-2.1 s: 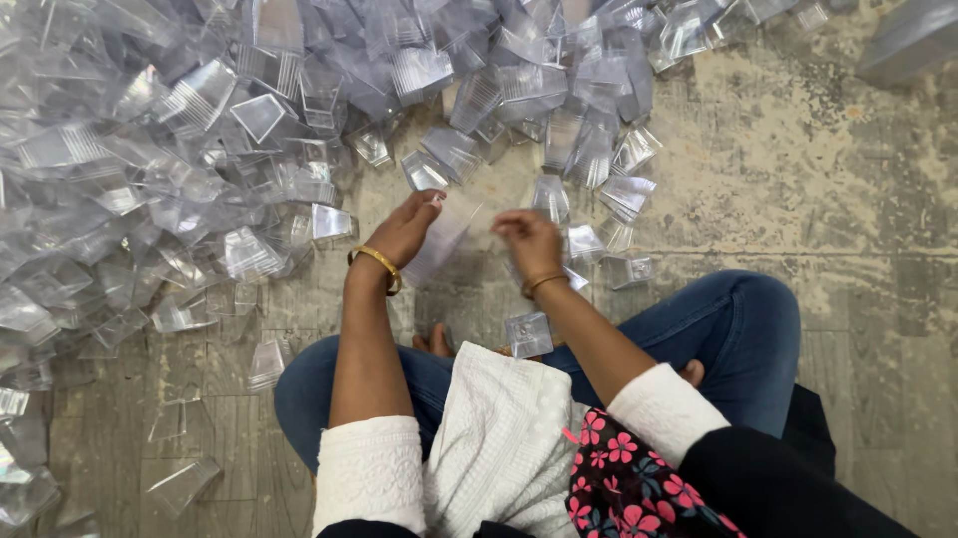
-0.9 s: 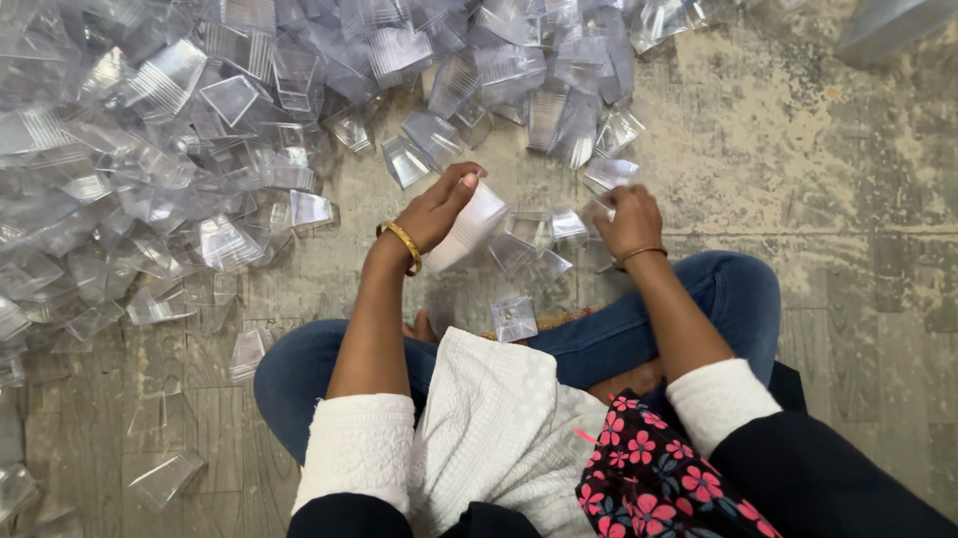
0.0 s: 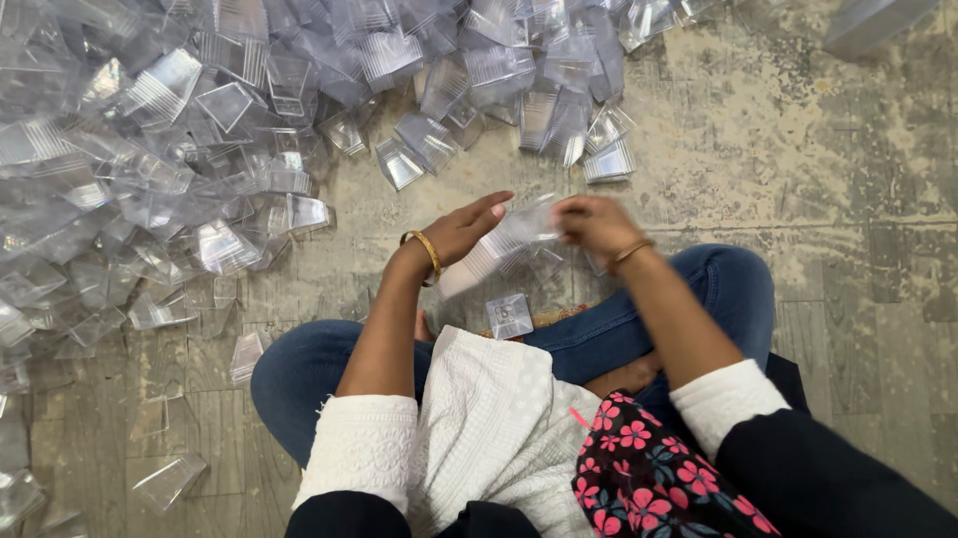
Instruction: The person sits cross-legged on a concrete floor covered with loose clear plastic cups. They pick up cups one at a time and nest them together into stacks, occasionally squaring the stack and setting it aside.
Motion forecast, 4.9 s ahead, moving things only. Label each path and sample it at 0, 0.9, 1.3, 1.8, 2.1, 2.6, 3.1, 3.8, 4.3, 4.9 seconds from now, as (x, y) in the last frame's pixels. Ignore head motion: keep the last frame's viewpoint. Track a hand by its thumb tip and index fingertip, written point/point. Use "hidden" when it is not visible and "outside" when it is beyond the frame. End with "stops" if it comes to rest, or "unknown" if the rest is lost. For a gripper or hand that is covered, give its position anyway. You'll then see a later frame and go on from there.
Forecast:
stack of clear plastic cups: (482, 256) (484, 237) (489, 211) (477, 211) (487, 229) (623, 185) (796, 64) (837, 34) stops
stack of clear plastic cups: hidden hidden hidden hidden hidden hidden hidden (487, 196) (490, 213) (481, 220)
left hand: (502, 212)/(511, 200) (465, 173)/(498, 171) (449, 164)/(456, 132) (424, 167)/(456, 145) (439, 171)/(483, 164) (461, 186)/(466, 169) (477, 236)/(482, 226) (492, 223)/(473, 179) (490, 186)/(476, 181) (481, 183)/(478, 184)
right hand: (551, 215)/(545, 210) (542, 237)/(549, 184) (503, 274)/(508, 237) (489, 291)/(498, 240) (482, 309)/(488, 217) (628, 204)/(633, 172) (868, 33)/(833, 37) (568, 177)/(573, 148) (592, 227)/(598, 210) (575, 205)/(572, 191)

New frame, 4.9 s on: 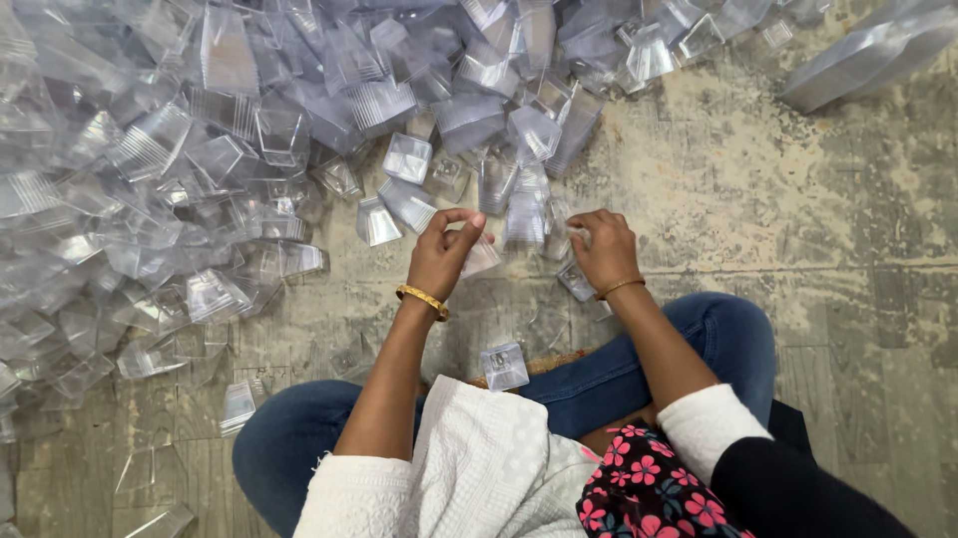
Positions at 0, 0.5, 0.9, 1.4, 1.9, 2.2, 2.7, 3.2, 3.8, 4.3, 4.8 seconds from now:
stack of clear plastic cups: (477, 256) (489, 259) (474, 258) (481, 279) (473, 266) (469, 271) (474, 284) (495, 281) (483, 280) (472, 275) (472, 281)
left hand: (477, 220)/(474, 218) (495, 238)/(492, 231) (476, 216)/(470, 222) (498, 252)/(489, 226) (467, 217)/(464, 234) (463, 226)/(457, 238) (483, 235)/(464, 248) (497, 233)/(497, 226) (482, 230)/(478, 232) (461, 221)/(464, 229) (469, 219)/(466, 230)
right hand: (573, 238)/(570, 224) (527, 256)/(523, 245) (547, 223)/(550, 216) (556, 239)/(547, 240) (539, 188)/(531, 169) (547, 229)/(552, 212) (559, 185)/(557, 180) (529, 205)/(525, 195) (556, 193)/(550, 189) (500, 184)/(506, 162) (554, 194)/(557, 190)

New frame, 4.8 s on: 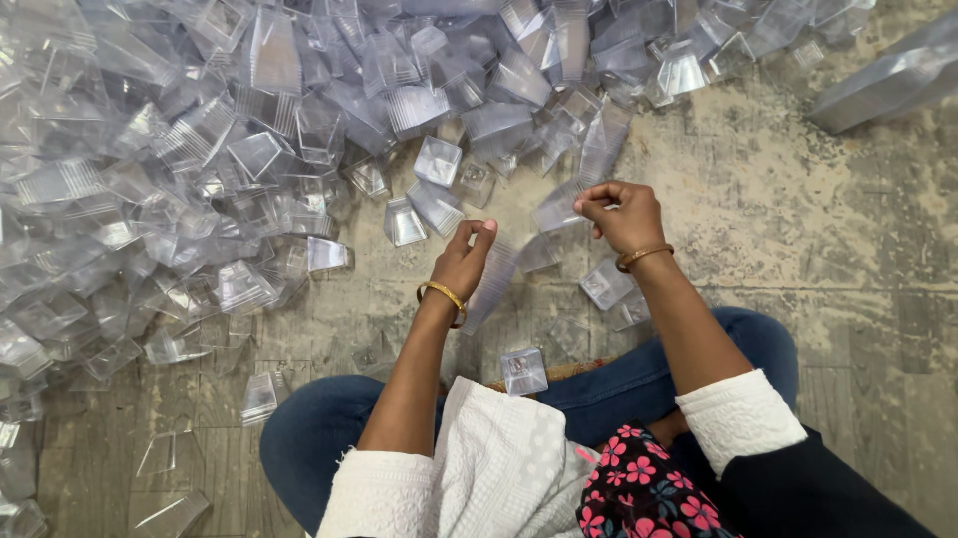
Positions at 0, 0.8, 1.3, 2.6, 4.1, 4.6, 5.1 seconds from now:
stack of clear plastic cups: (489, 285) (510, 288) (510, 267) (503, 268) (899, 88) stops
short stack of clear plastic cups: (602, 143) (602, 143) (602, 143) (602, 143) (596, 157) (554, 203) (554, 203)
left hand: (490, 224)/(486, 234) (524, 248)/(523, 221) (508, 228)/(515, 212) (449, 204)/(496, 194) (434, 217)/(465, 221) (480, 222)/(481, 213) (534, 284)/(527, 258)
right hand: (575, 203)/(578, 198) (572, 230)/(566, 229) (553, 226)/(547, 218) (486, 345)/(499, 240) (598, 149)/(624, 93) (655, 254)/(651, 241) (596, 300)/(599, 290)

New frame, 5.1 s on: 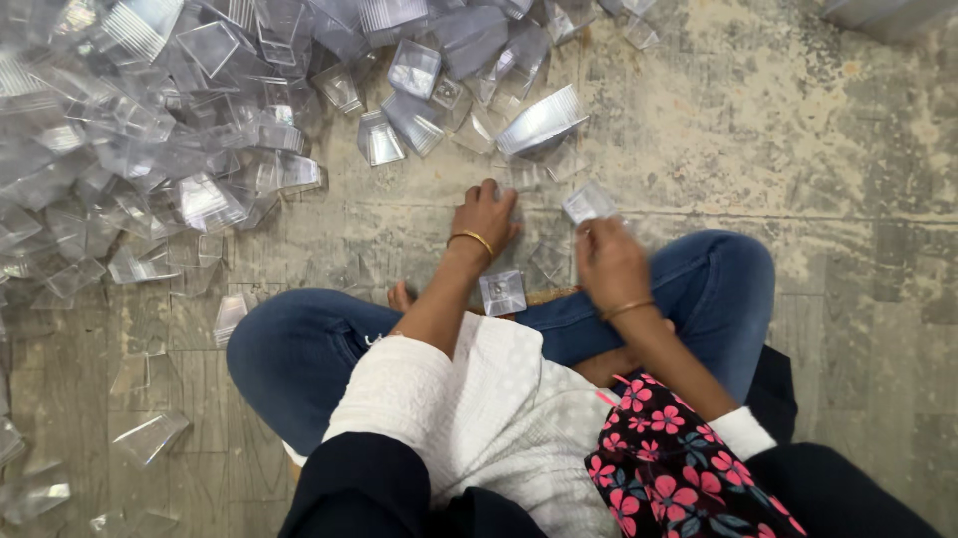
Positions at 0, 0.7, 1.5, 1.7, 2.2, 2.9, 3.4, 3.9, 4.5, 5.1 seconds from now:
stack of clear plastic cups: (509, 217) (482, 210) (496, 226) (468, 196) (484, 232) (479, 216) (473, 232) (490, 242) (482, 235) (488, 250)
short stack of clear plastic cups: (540, 123) (540, 123) (540, 123) (540, 123) (540, 123) (540, 123) (536, 143) (536, 144) (533, 152) (519, 152)
left hand: (519, 221)/(512, 194) (486, 173)/(496, 175) (497, 185)/(512, 183) (457, 151)/(477, 163) (497, 196)/(496, 207) (474, 165)/(491, 175) (479, 182)/(476, 192) (502, 193)/(504, 189) (486, 182)/(483, 190) (505, 198)/(506, 176)
right hand: (580, 235)/(583, 224) (562, 152)/(558, 144) (527, 208)/(507, 186) (550, 216)/(589, 169) (556, 224)/(560, 183) (591, 111)/(596, 83) (609, 133)/(614, 115) (555, 185)/(544, 183) (592, 142)/(599, 129) (571, 191)/(567, 179)

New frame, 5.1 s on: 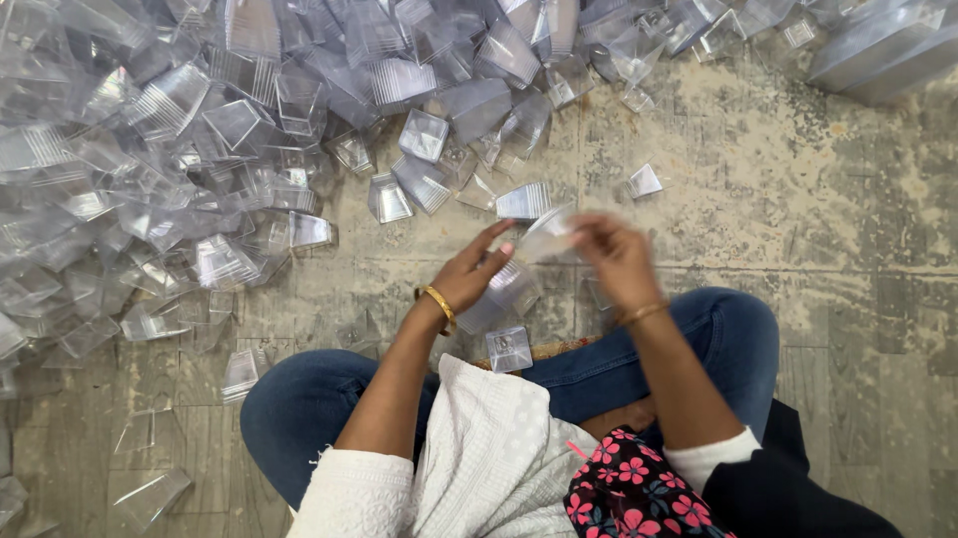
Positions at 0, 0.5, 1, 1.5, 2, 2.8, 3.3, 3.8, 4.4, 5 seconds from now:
stack of clear plastic cups: (493, 297) (486, 285) (487, 282) (496, 276) (470, 230) (465, 252) (679, 234) (878, 93) stops
short stack of clear plastic cups: (522, 203) (522, 206) (550, 207) (527, 231) hidden hidden hidden hidden hidden hidden
left hand: (509, 248)/(510, 225) (488, 237)/(495, 233) (489, 238)/(481, 230) (503, 233)/(507, 214) (436, 189)/(431, 161) (404, 204)/(460, 175) (487, 221)/(491, 207) (201, 253)/(201, 233) (303, 191)/(252, 179) (371, 205)/(366, 194)
right hand: (573, 240)/(569, 229) (537, 202)/(541, 192) (578, 207)/(584, 192) (554, 234)/(547, 218) (489, 299)/(490, 253) (469, 331)/(496, 201) (716, 235)/(697, 220) (795, 127)/(788, 123) (671, 193)/(674, 180) (676, 191)/(682, 180)

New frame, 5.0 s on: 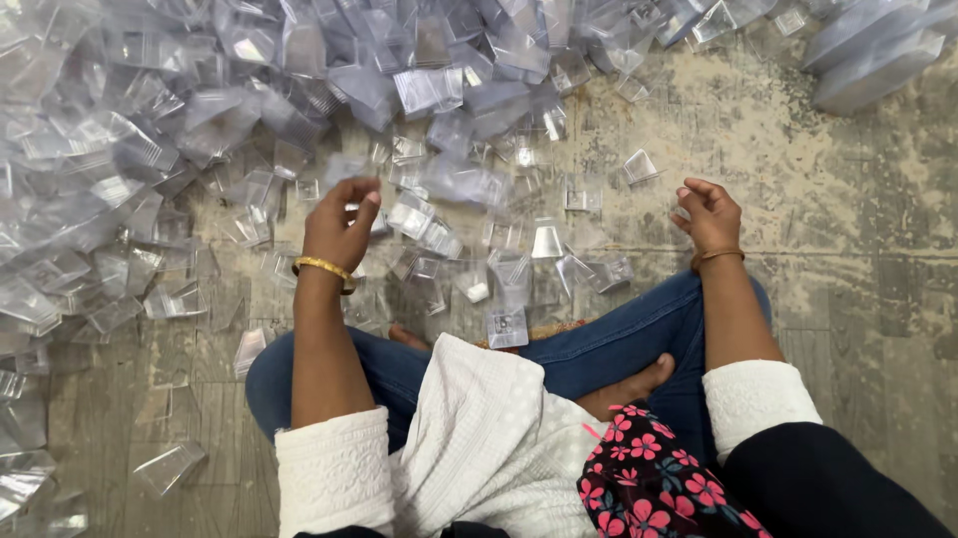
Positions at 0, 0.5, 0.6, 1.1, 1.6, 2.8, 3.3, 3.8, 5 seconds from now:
left hand: (377, 197)/(373, 187) (428, 227)/(424, 219) (337, 195)/(332, 195) (341, 181)/(352, 190) (382, 264)/(340, 260) (501, 241)/(502, 230) (491, 241)/(491, 232) (470, 220)/(483, 237) (455, 214)/(448, 229)
right hand: (676, 183)/(682, 173) (664, 191)/(672, 172) (663, 193)/(671, 172) (661, 194)/(665, 174) (663, 194)/(680, 168) (541, 253)/(536, 240) (569, 257)/(575, 251) (531, 225)/(526, 216) (503, 262)/(495, 240)

